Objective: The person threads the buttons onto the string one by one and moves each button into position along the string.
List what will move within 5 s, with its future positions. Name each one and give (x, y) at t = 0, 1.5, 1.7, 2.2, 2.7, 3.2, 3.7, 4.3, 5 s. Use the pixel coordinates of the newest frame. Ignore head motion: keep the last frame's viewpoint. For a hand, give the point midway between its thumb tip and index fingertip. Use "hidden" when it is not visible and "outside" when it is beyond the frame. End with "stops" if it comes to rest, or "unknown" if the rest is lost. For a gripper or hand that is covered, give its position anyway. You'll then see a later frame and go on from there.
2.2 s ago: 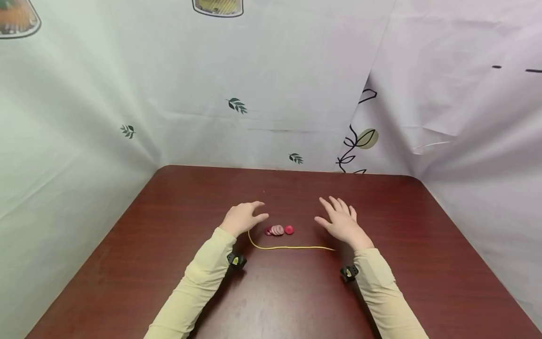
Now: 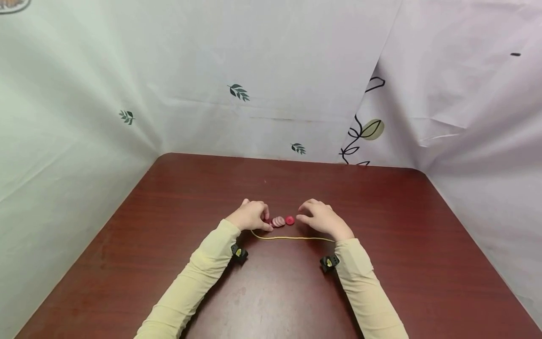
yellow string: (288, 237) (288, 237) (288, 237) (304, 240) (269, 244) (278, 240) (281, 239) (288, 235) (294, 231)
dark red button: (269, 222) (247, 204) (244, 202) (239, 201) (239, 202) (243, 201) (250, 199) (259, 193) (264, 190)
left hand: (265, 228) (245, 208) (241, 207) (237, 205) (236, 205) (240, 205) (248, 202) (256, 195) (260, 190)

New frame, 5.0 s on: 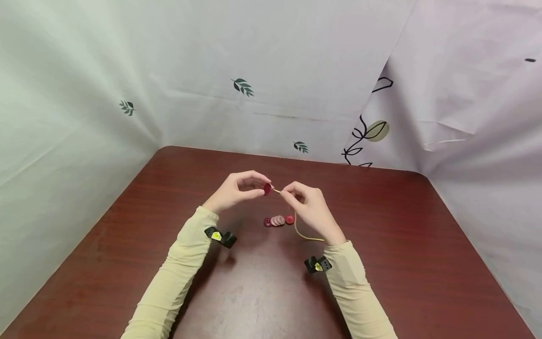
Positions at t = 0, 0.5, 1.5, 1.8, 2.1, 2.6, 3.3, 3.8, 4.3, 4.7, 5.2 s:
yellow string: (298, 233) (299, 234) (294, 235) (293, 235) (291, 235) stops
dark red button: (267, 189) (273, 193) (276, 198) (275, 198) (276, 198) (276, 199) (276, 198) (277, 200) (276, 200) (277, 201) (281, 207)
left hand: (263, 188) (269, 194) (271, 200) (270, 201) (270, 203) (270, 202) (270, 201) (270, 199) stops
right hand: (278, 197) (278, 201) (275, 203) (274, 204) (273, 204) (273, 205) (271, 201) (272, 203) (273, 204) (274, 205) (277, 211)

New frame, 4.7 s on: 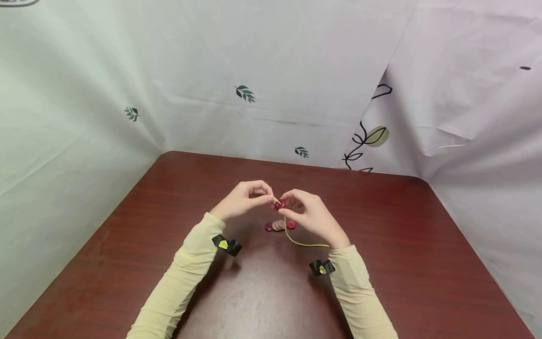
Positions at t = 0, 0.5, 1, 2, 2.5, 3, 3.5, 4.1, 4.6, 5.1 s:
yellow string: (290, 239) (290, 240) (292, 237) (298, 221) (298, 222) (298, 222) (297, 221) (296, 220) (294, 217) (293, 216)
dark red button: (279, 205) (283, 211) (289, 215) (302, 223) (305, 229) (310, 231) (314, 233) (314, 233) (318, 233) (322, 233)
left hand: (269, 200) (269, 201) (267, 200) (259, 198) (257, 198) (255, 197) (251, 195) (249, 194) (247, 193) (244, 196)
right hand: (276, 209) (279, 215) (285, 220) (299, 230) (304, 234) (308, 237) (312, 238) (313, 237) (317, 236) (321, 236)

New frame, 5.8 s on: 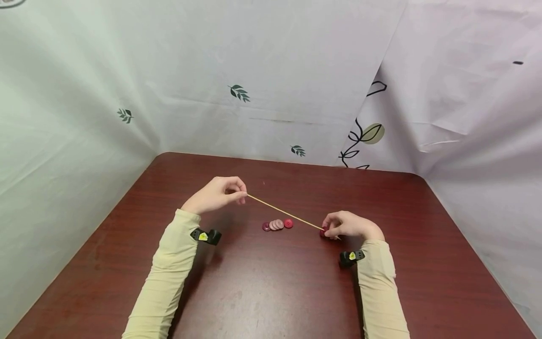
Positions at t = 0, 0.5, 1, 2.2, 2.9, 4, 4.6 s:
right hand: (323, 235) (324, 234) (325, 234) (327, 235) (328, 235) (332, 224) (320, 214)

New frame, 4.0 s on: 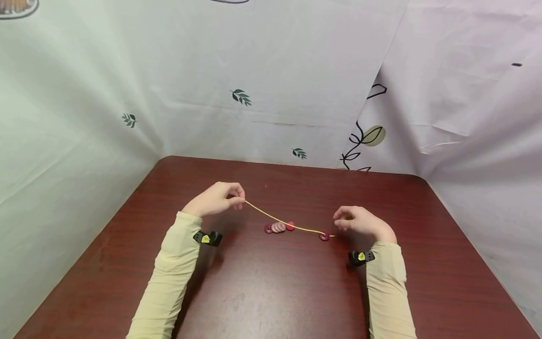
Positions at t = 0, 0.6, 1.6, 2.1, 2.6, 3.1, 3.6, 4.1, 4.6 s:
yellow string: (286, 223) (286, 224) (288, 225) (289, 229) (291, 231) (297, 235) (299, 238) stops
left hand: (238, 203) (239, 203) (250, 197) (262, 201) (266, 203) (268, 206) (267, 204) (264, 217) (266, 232)
right hand: (334, 226) (321, 215) (302, 200) (279, 201) (272, 207) (274, 210) (279, 212) (282, 212) (282, 215)

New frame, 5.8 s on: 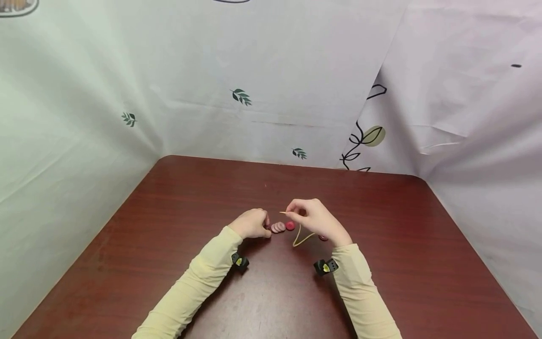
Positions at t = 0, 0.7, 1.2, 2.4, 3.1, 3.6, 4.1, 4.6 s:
dark red button: (268, 228) (262, 216) (259, 206) (270, 200) (276, 204) (277, 204) (278, 206) (280, 209)
left hand: (263, 234) (258, 220) (261, 203) (268, 204) (273, 207) (273, 208) (274, 209) (275, 211)

